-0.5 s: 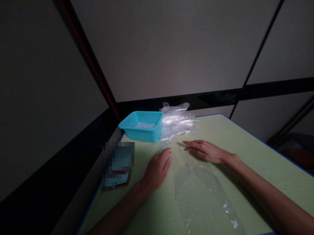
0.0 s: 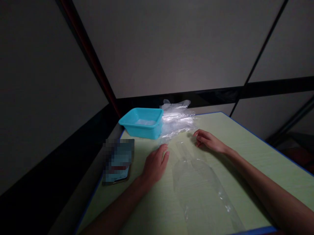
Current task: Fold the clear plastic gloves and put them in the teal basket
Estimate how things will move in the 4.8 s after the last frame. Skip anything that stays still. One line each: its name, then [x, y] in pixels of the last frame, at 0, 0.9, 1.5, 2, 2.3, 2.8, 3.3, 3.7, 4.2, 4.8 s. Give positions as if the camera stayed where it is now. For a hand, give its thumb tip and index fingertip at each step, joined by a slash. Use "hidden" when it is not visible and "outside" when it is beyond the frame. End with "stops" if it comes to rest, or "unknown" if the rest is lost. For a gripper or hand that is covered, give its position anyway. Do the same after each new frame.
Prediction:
clear plastic glove: [199, 186] [200, 187] [199, 189] [200, 192] [198, 187] [192, 161] [190, 161] [190, 161] [196, 184] [199, 192]
left hand: [167, 152]/[169, 148] [176, 152]/[181, 153] [176, 150]/[184, 153] [178, 152]/[186, 157] [180, 154]/[187, 159] [170, 146]/[188, 160] [180, 154]/[185, 156] [181, 159]/[189, 158] [177, 227]/[203, 199] [206, 197]/[217, 175]
right hand: [196, 137]/[195, 137] [190, 153]/[196, 156] outside/[226, 212] outside/[226, 229] [240, 216]/[224, 216] [201, 143]/[202, 151] [203, 153]/[197, 140] [206, 160]/[196, 138] outside/[224, 206] outside/[222, 226]

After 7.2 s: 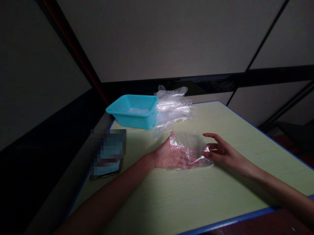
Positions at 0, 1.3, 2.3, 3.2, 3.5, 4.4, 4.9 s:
left hand: [172, 132]/[196, 154] [181, 141]/[195, 148] [172, 148]/[175, 143] [171, 151]/[175, 139] [170, 151]/[173, 139] [168, 151]/[173, 142] [168, 151]/[173, 143]
right hand: [205, 153]/[203, 137] [204, 146]/[203, 131] [202, 148]/[196, 141] [198, 151]/[194, 136] [195, 136]/[192, 125] [202, 135]/[196, 121] [196, 141]/[188, 124]

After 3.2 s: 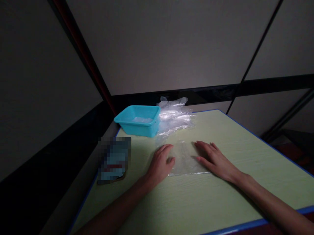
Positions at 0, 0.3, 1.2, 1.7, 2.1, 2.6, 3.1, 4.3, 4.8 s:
left hand: [172, 158]/[176, 147] [172, 158]/[175, 147] [170, 158]/[175, 149] [170, 158]/[175, 151] [170, 158]/[175, 151] [170, 158]/[175, 151] [170, 158]/[175, 152] [176, 163]/[182, 153] [184, 186]/[185, 160]
right hand: [198, 158]/[194, 144] [196, 144]/[192, 133] [202, 143]/[196, 130] [196, 148]/[189, 132] [200, 149]/[189, 132] [198, 143]/[200, 145] [196, 142]/[198, 141] [197, 143]/[191, 138] [185, 161]/[179, 147]

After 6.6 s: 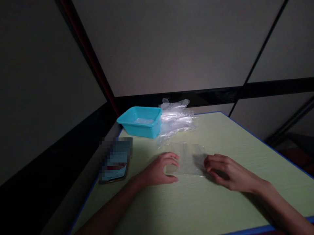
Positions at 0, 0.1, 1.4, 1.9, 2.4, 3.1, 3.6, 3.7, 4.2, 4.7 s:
clear plastic glove: [186, 160] [186, 160] [190, 161] [192, 176] [187, 167] [183, 162] stops
left hand: [177, 183]/[180, 169] [177, 183]/[180, 169] [174, 167]/[173, 171] [176, 162]/[176, 163] [178, 146]/[176, 148] [161, 156]/[166, 153] [166, 160]/[170, 150] stops
right hand: [213, 174]/[207, 177] [212, 177]/[209, 180] [209, 158]/[209, 161] [207, 156]/[211, 158] [205, 167]/[208, 166] [185, 156]/[178, 141] [188, 158]/[183, 143] [188, 158]/[183, 142] [190, 158]/[185, 142] [187, 160]/[181, 143]

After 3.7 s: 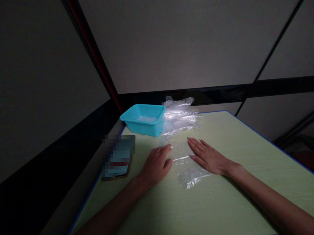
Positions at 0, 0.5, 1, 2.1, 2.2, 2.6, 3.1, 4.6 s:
clear plastic glove: [185, 162] [187, 162] [186, 162] [190, 163] [190, 163] [190, 163] [188, 163] [182, 148]
left hand: [170, 160]/[173, 147] [170, 161]/[173, 148] [170, 161]/[173, 148] [172, 155]/[172, 147] [172, 156]/[172, 148] [171, 157]/[172, 150] [171, 157]/[172, 151] [169, 154]/[165, 143]
right hand: [191, 158]/[187, 142] [193, 158]/[189, 142] [190, 160]/[185, 143] [220, 175]/[213, 175] [220, 176]/[215, 178] [220, 176]/[216, 177] [215, 169]/[202, 166] [197, 144]/[196, 137]

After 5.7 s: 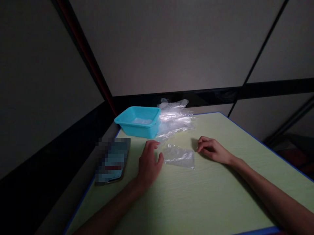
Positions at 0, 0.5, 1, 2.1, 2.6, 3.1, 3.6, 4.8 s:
left hand: [160, 154]/[162, 145] [189, 167]/[191, 149] [198, 176]/[198, 156] [200, 179]/[196, 156] unknown
right hand: [200, 150]/[198, 154] [200, 152]/[192, 155] [201, 153]/[195, 158] [201, 151]/[193, 154] [201, 152]/[191, 153] stops

